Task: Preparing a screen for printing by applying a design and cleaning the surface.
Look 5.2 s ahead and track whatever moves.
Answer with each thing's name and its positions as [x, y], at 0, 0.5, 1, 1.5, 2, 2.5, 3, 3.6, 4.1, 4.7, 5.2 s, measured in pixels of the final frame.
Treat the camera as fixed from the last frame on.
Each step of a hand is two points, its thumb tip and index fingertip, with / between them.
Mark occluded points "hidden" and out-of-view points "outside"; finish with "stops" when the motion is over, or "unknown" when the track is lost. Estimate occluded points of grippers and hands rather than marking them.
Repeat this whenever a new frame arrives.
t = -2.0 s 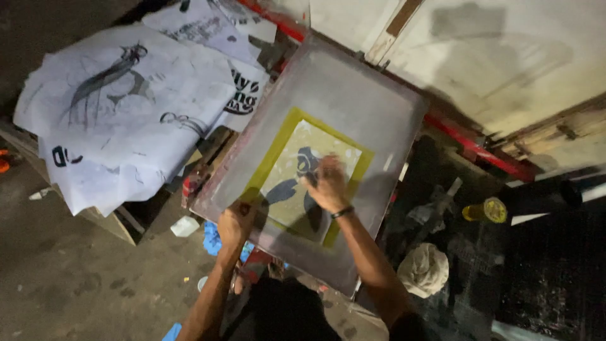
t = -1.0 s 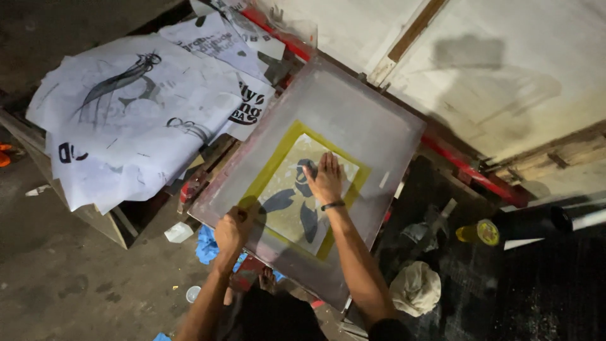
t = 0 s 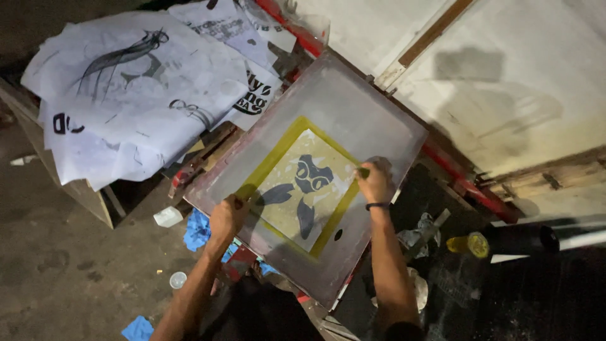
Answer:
right hand: [356, 172]/[362, 168] [353, 170]/[357, 169] [356, 169]/[364, 163] [351, 169]/[354, 168] [352, 171]/[354, 171] [356, 171]/[357, 172] [356, 172]/[359, 172] [359, 171]/[361, 171] [358, 171]/[358, 172] [328, 181]/[350, 165] [285, 218]/[301, 183]

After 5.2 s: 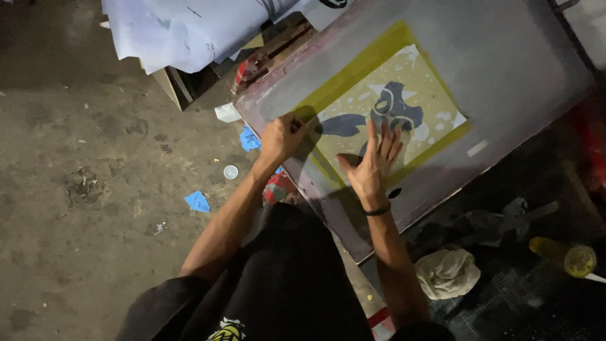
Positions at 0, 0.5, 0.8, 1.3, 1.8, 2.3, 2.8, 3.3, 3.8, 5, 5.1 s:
right hand: [339, 155]/[373, 119] [377, 144]/[416, 120] [452, 125]/[465, 125] [455, 121]/[461, 125] [456, 122]/[460, 125] [454, 124]/[460, 126] [456, 123]/[461, 125] [453, 124]/[459, 126] [453, 122]/[454, 126] stops

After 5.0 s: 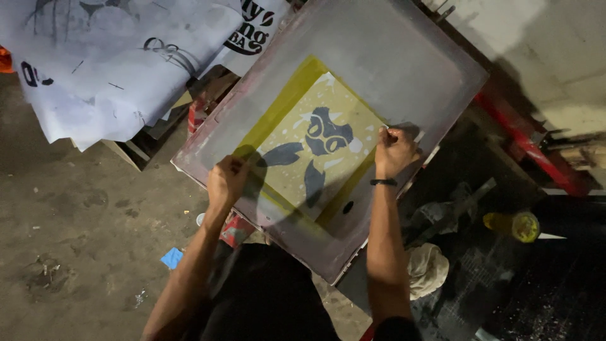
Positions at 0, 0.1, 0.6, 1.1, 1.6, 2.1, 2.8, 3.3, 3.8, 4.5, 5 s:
dark flat scraper blade: hidden hidden hidden hidden hidden [462, 284] [414, 238] [374, 199] [285, 157] [312, 119] [328, 95]
left hand: [250, 164]/[244, 165] [249, 164]/[243, 165] [247, 165]/[234, 159] [246, 182]/[249, 174] [244, 190]/[254, 174] [242, 194]/[248, 185] [302, 222]/[302, 202] [289, 222]/[293, 201] [287, 235]/[291, 204] [287, 230]/[293, 202] [285, 225]/[289, 199]
right hand: [383, 130]/[389, 133] [384, 128]/[389, 133] [396, 128]/[403, 132] [366, 156]/[371, 149] [305, 238]/[310, 235] [448, 290]/[456, 290] [452, 280]/[448, 298] [377, 206]/[383, 198] [296, 168]/[295, 162] [321, 129]/[321, 124] [336, 104]/[336, 101]

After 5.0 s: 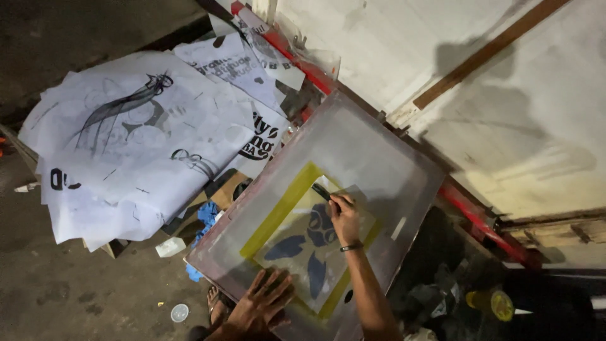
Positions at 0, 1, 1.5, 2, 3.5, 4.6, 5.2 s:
dark flat scraper blade: [324, 193] [346, 181] [324, 200] [327, 213] [297, 237] [293, 271] [275, 267]
left hand: [290, 319]/[294, 290] [289, 324]/[294, 295] [289, 325]/[296, 294] [309, 241]/[313, 230] [343, 192]/[339, 193] [326, 200]/[343, 195] [259, 248]/[289, 234]
right hand: [331, 201]/[330, 198] [352, 195]/[350, 191] [340, 221]/[329, 209] [343, 224]/[345, 219] [308, 253]/[303, 244] [296, 283]/[292, 275] [276, 284]/[275, 281]

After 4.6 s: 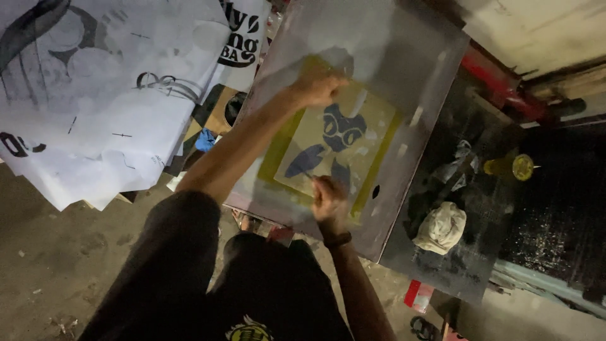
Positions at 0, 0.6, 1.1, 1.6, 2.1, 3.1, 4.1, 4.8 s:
dark flat scraper blade: [312, 178] [291, 178] [331, 178] [334, 178] [340, 153] [367, 111] [319, 174] [317, 133]
left hand: [330, 95]/[348, 85] [270, 164]/[298, 142] [274, 170]/[298, 144] [298, 200]/[313, 183] [303, 232]/[319, 207] [308, 231]/[315, 202] stops
right hand: [317, 189]/[312, 182] [296, 193]/[295, 191] [336, 195]/[336, 193] [340, 192]/[340, 191] [346, 167]/[345, 172] [375, 123]/[372, 120] [329, 188]/[328, 180] [331, 138]/[328, 139]

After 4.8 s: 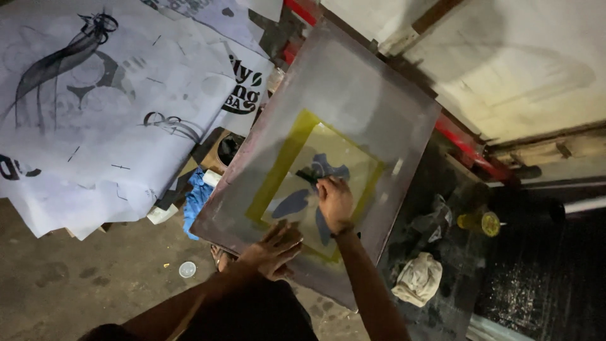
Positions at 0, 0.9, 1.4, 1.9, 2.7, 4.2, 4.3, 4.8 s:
dark flat scraper blade: [309, 178] [317, 146] [327, 132] [342, 131] [369, 162] [314, 164] [311, 168] [289, 190]
left hand: [294, 276]/[304, 246] [294, 277]/[303, 245] [295, 276]/[302, 245] [290, 272]/[301, 241] [289, 272]/[301, 241] [331, 137]/[335, 139] stops
right hand: [322, 184]/[319, 184] [331, 153]/[328, 154] [338, 141]/[334, 143] [350, 141]/[347, 143] [369, 173]/[368, 172] [317, 178]/[319, 181] [312, 181]/[317, 187] [297, 202]/[293, 197]

